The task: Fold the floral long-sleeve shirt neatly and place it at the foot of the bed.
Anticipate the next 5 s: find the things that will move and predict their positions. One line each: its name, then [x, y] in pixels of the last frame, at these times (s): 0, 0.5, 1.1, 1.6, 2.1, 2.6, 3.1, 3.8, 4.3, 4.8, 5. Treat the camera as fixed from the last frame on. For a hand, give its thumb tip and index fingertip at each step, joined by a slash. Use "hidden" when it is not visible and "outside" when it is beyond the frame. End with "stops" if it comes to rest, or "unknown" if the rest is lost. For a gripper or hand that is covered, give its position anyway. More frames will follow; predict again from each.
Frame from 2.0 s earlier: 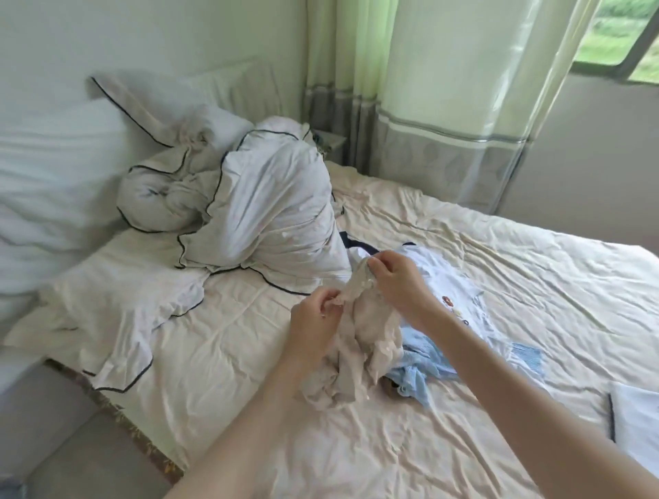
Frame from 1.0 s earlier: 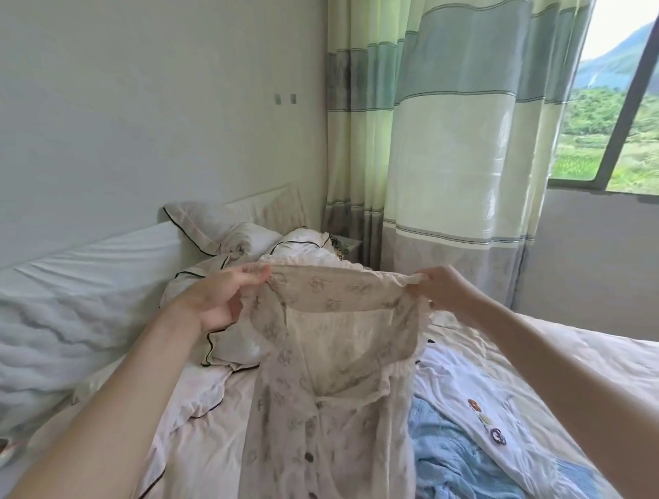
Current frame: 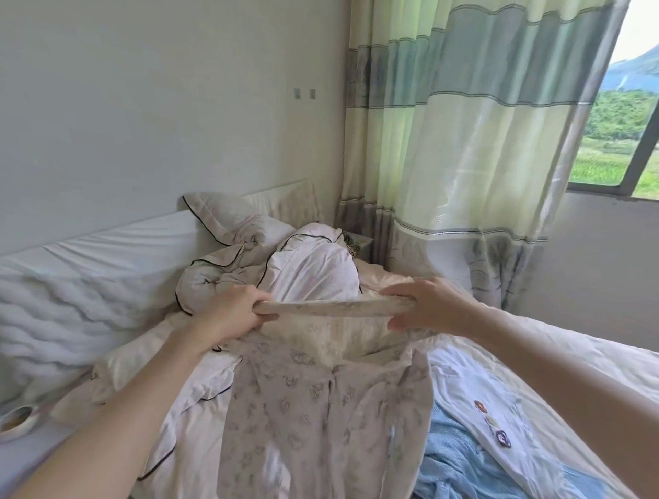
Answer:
cream floral long-sleeve shirt: [329, 432] [335, 425] [340, 412] [333, 412] [323, 405] [316, 432] outside outside outside outside outside
left hand: [273, 319]/[272, 320] [276, 281]/[275, 293] [277, 266]/[283, 260] [279, 268]/[283, 254] [271, 274]/[265, 274] [269, 301]/[263, 300] [154, 479]/[149, 457] outside [221, 391]/[219, 388] [251, 403]/[245, 410] [259, 398]/[252, 403]
right hand: [387, 319]/[377, 290] [403, 273]/[404, 281] [399, 256]/[386, 256] [402, 289]/[404, 288] [403, 284]/[420, 296] [412, 315]/[407, 325] [411, 422]/[413, 436] [404, 495]/[408, 484] [334, 374]/[342, 376] [325, 392]/[331, 395] [328, 394]/[332, 397]

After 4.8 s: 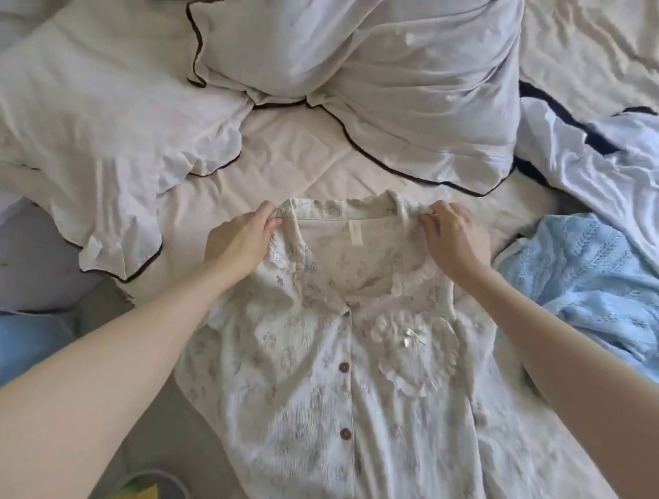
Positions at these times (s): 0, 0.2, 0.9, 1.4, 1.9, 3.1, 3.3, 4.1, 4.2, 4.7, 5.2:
cream floral long-sleeve shirt: [345, 396] [346, 360] [346, 326] [350, 339] [331, 343] [307, 361] [322, 370] [343, 380] [340, 375] [353, 369] [356, 364]
left hand: [275, 212]/[265, 222] [291, 194]/[279, 199] [296, 193]/[290, 185] [244, 253]/[222, 263] [164, 228]/[162, 240] [146, 243]/[148, 245] [250, 266]/[263, 242] [231, 318]/[216, 323] [270, 321]/[260, 326] [329, 392]/[333, 353] [348, 396]/[375, 362]
right hand: [428, 208]/[434, 211] [417, 200]/[421, 205] [407, 191]/[407, 193] [297, 288]/[295, 267] [262, 319]/[274, 290] [259, 348]/[271, 313] [299, 362]/[309, 326] [342, 406]/[354, 367] [348, 416]/[359, 375] [407, 379]/[415, 376] [439, 380]/[429, 388]

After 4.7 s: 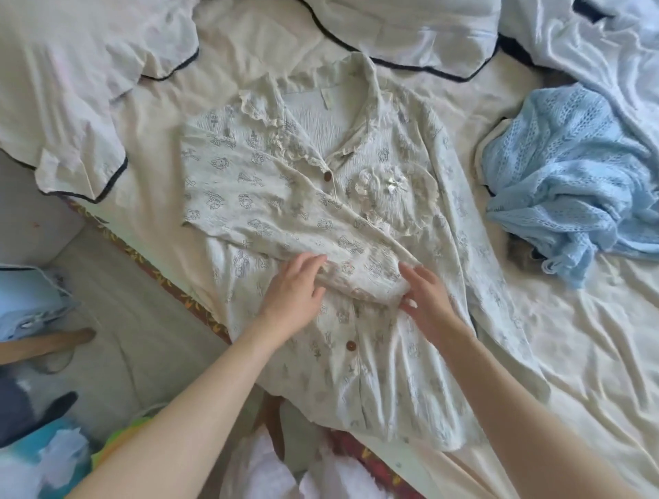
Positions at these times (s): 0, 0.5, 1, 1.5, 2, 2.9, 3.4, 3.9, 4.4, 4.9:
cream floral long-sleeve shirt: [345, 262] [347, 255] [345, 253] [340, 255] [336, 248] [339, 244] [343, 246] [389, 263] [348, 255] [338, 250]
left hand: [322, 283]/[323, 248] [342, 289]/[366, 249] [341, 300]/[374, 268] [255, 230]/[253, 203] [254, 178]/[261, 149] [337, 276]/[342, 238] [393, 296]/[396, 269] [476, 202]/[480, 213] [340, 232]/[344, 229] [376, 200]/[370, 174]
right hand: [399, 263]/[406, 267] [430, 259]/[421, 266] [435, 249]/[436, 268] [360, 263]/[363, 231] [391, 221]/[395, 241] [453, 306]/[468, 283] [531, 283]/[534, 296] [597, 236]/[586, 232] [432, 280]/[423, 275] [419, 235]/[412, 242]

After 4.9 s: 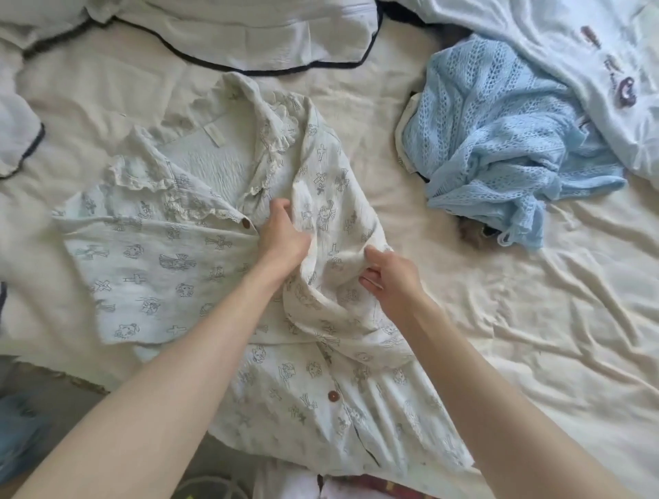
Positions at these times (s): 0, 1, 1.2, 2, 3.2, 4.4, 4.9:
cream floral long-sleeve shirt: [283, 298] [289, 281] [294, 278] [290, 277] [290, 285] [282, 291] [272, 302]
left hand: [306, 230]/[290, 202] [308, 115]/[308, 123] [302, 106]/[308, 110] [319, 135]/[312, 108] [323, 313]/[306, 306] [279, 370]/[280, 377] [243, 398]/[243, 396]
right hand: [363, 252]/[360, 260] [398, 193]/[387, 203] [383, 211]/[384, 207] [390, 203]/[394, 199] [330, 383]/[326, 385] [329, 352]/[349, 373] [285, 404]/[284, 400]

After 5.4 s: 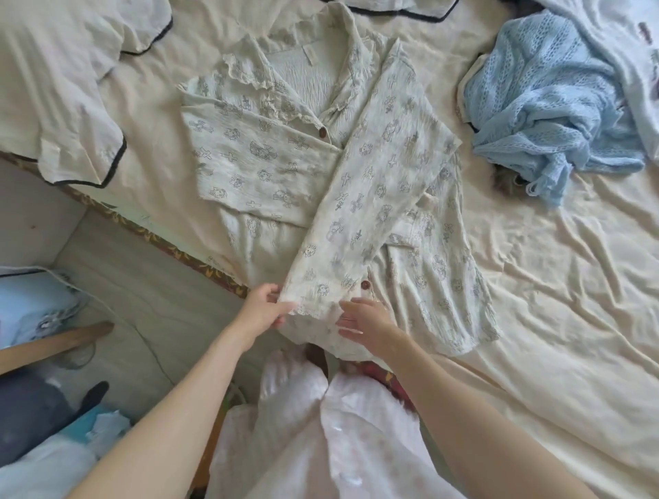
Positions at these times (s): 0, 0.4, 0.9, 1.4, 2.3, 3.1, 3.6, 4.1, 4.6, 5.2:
cream floral long-sleeve shirt: [340, 196] [338, 205] [342, 207] [338, 214] [362, 242] [337, 162] [315, 108] [311, 116] [309, 106] [313, 112]
left hand: [294, 304]/[290, 291] [269, 280]/[240, 269] [283, 337]/[277, 334] [276, 378]/[277, 375] [267, 397]/[272, 400] [162, 170]/[172, 170] [136, 49]/[138, 48] [227, 95]/[211, 74] [227, 172]/[196, 148] [218, 213]/[223, 220]
right hand: [338, 303]/[340, 302] [381, 303]/[382, 285] [385, 317]/[379, 288] [448, 320]/[448, 302] [530, 316]/[534, 320] [516, 86]/[513, 82] outside [357, 40]/[353, 33] [399, 114]/[399, 99] [455, 152]/[458, 152]

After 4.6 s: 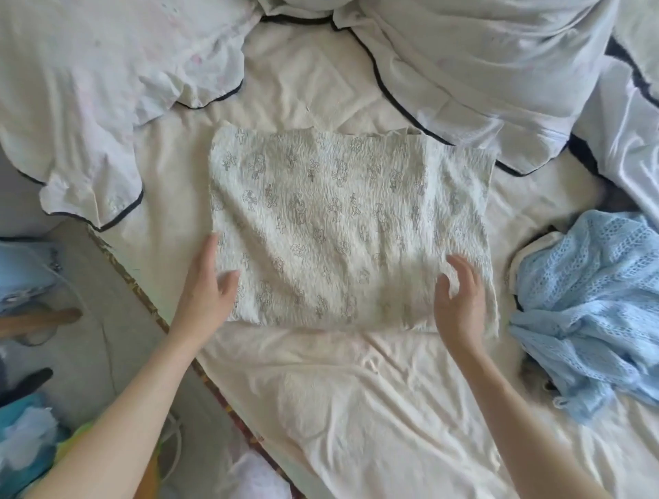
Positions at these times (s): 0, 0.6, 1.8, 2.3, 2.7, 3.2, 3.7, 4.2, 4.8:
cream floral long-sleeve shirt: [350, 231] [352, 236] [396, 252] [439, 249] [437, 249] [430, 241] [420, 281] [408, 344] [421, 295]
left hand: [235, 269]/[213, 231] [209, 309]/[211, 318] [320, 246]/[321, 260] [432, 343]/[452, 309] [388, 348]/[401, 313] [378, 301]/[376, 297] [363, 339]/[361, 337] [346, 374]/[343, 382] [391, 292]/[408, 260]
right hand: [445, 275]/[450, 256] [491, 330]/[495, 334] [395, 308]/[384, 298] [496, 317]/[485, 320] [489, 327]/[492, 328] [472, 315]/[472, 318] [467, 367]/[469, 368] [478, 405]/[478, 412] [451, 293]/[450, 270]

